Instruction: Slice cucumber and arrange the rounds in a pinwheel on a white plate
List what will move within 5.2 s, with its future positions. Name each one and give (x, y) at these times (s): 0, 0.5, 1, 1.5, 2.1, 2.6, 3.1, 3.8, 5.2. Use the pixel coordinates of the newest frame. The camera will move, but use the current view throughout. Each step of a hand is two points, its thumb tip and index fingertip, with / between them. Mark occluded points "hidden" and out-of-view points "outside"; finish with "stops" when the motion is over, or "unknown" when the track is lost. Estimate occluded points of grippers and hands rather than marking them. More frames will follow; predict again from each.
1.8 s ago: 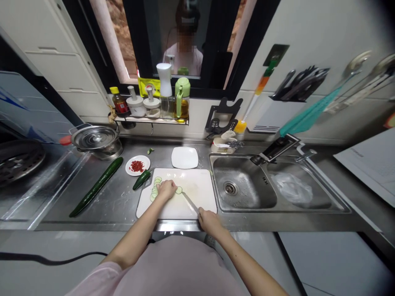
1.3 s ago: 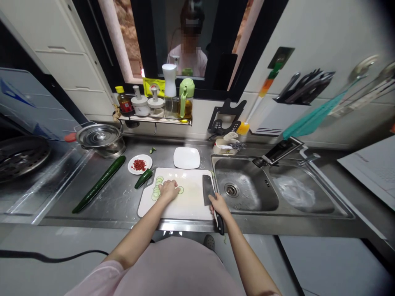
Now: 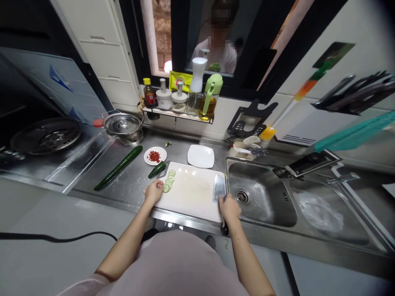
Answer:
square white plate: (201, 156) (201, 156) (201, 156) (202, 156) (202, 156) (196, 185) (193, 191) stops
left hand: (162, 187)/(163, 184) (167, 183)/(167, 181) (188, 164)/(185, 160) (189, 161)/(190, 159) (188, 160)/(188, 158) (179, 189)/(179, 184) (174, 194)/(175, 190) (166, 191)/(164, 189) (164, 187)/(165, 187)
right hand: (221, 196)/(226, 198) (225, 193)/(228, 191) (218, 169)/(221, 166) (216, 162)/(215, 162) (216, 162)/(217, 163) (212, 190)/(215, 191) (211, 198)/(211, 197) (213, 199)/(212, 195) (203, 199)/(200, 199)

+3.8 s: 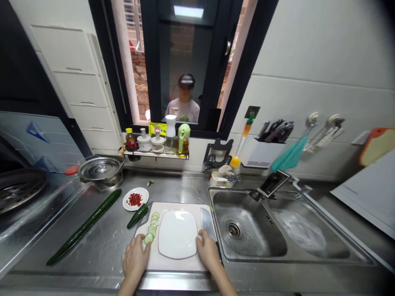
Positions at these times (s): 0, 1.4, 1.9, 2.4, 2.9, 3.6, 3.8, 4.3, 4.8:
thin cucumber slice: (147, 240) (144, 241) (167, 236) (170, 230) (176, 228) (175, 224) (175, 223) (176, 216) (177, 218)
left hand: (147, 241)/(145, 239) (144, 237)/(145, 236) (166, 227)/(167, 226) (172, 225)/(171, 225) (173, 225)/(175, 225) (174, 214)/(175, 230) (176, 214)/(177, 225) (178, 216)/(176, 217) (179, 216)/(175, 214)
right hand: (200, 238)/(198, 234) (189, 241)/(186, 242) (169, 228)/(168, 233) (172, 223)/(175, 227) (177, 218)/(180, 225) (178, 216)/(179, 223) stops

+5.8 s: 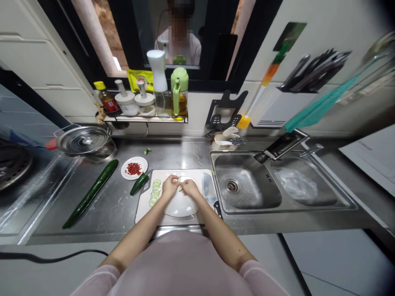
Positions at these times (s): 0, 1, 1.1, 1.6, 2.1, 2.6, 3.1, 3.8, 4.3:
left hand: (178, 183)/(178, 179) (179, 182)/(180, 176) (179, 182)/(179, 177) (179, 182)/(179, 177) (179, 182)/(179, 177) (174, 180)/(173, 174) (155, 204)/(153, 198) (151, 203)/(149, 202) (157, 196)/(154, 196)
right hand: (179, 182)/(181, 187) (182, 185)/(183, 183) (182, 186)/(183, 185) (182, 187)/(181, 185) (181, 188)/(182, 187) (186, 187)/(187, 182) (205, 191)/(203, 188) (200, 195)/(198, 192) (195, 195)/(193, 192)

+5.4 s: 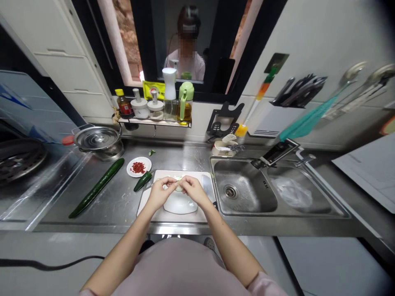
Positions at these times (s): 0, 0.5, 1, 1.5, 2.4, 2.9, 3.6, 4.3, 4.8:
right hand: (181, 182)/(181, 185) (181, 182)/(181, 186) (181, 185)/(185, 189) (182, 186)/(183, 190) (183, 187)/(185, 187) (186, 180)/(184, 180) (185, 180)/(183, 180) (185, 181)/(184, 180) (187, 180)/(188, 179)

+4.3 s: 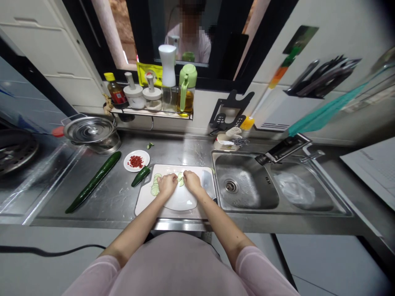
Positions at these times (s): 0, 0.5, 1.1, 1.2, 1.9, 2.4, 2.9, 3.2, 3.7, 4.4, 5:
thin cucumber slice: (154, 191) (154, 191) (154, 191) (154, 191) (154, 191) (154, 191) (154, 191) (154, 191) (155, 192) (173, 186) (183, 183)
left hand: (176, 179)/(177, 179) (175, 179)/(176, 179) (181, 177)/(177, 179) (180, 177)/(177, 179) (181, 177)/(177, 179) (181, 177)/(177, 180) (171, 176)/(170, 178) (156, 191)/(154, 189) (154, 192)/(151, 192) (171, 181)/(170, 178) (181, 180)/(180, 178)
right hand: (185, 176)/(184, 176) (187, 175)/(188, 175) (188, 177)/(191, 176) (187, 177)/(191, 176) (190, 176)/(191, 177) (192, 181)/(193, 181) (205, 187)/(203, 189) (206, 193)/(204, 195) (201, 192)/(200, 194) (186, 183)/(185, 182) (185, 178)/(185, 182)

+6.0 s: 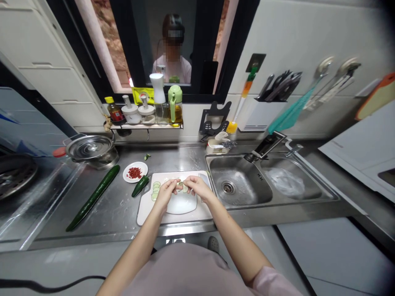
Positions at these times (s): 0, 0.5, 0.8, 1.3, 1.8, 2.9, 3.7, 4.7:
thin cucumber slice: (183, 187) (188, 194) (189, 193) (189, 193) stops
left hand: (178, 179)/(181, 180) (188, 191)/(186, 186) (186, 192)/(188, 186) (187, 192)/(188, 186) (186, 192)/(188, 186) (182, 201)/(191, 193) (184, 202)/(191, 194) (186, 201)/(192, 194)
right hand: (184, 182)/(185, 185) (189, 194)/(190, 196) (191, 194)/(191, 196) (191, 194)/(191, 195) (192, 194)/(192, 192) (194, 200)/(190, 196) stops

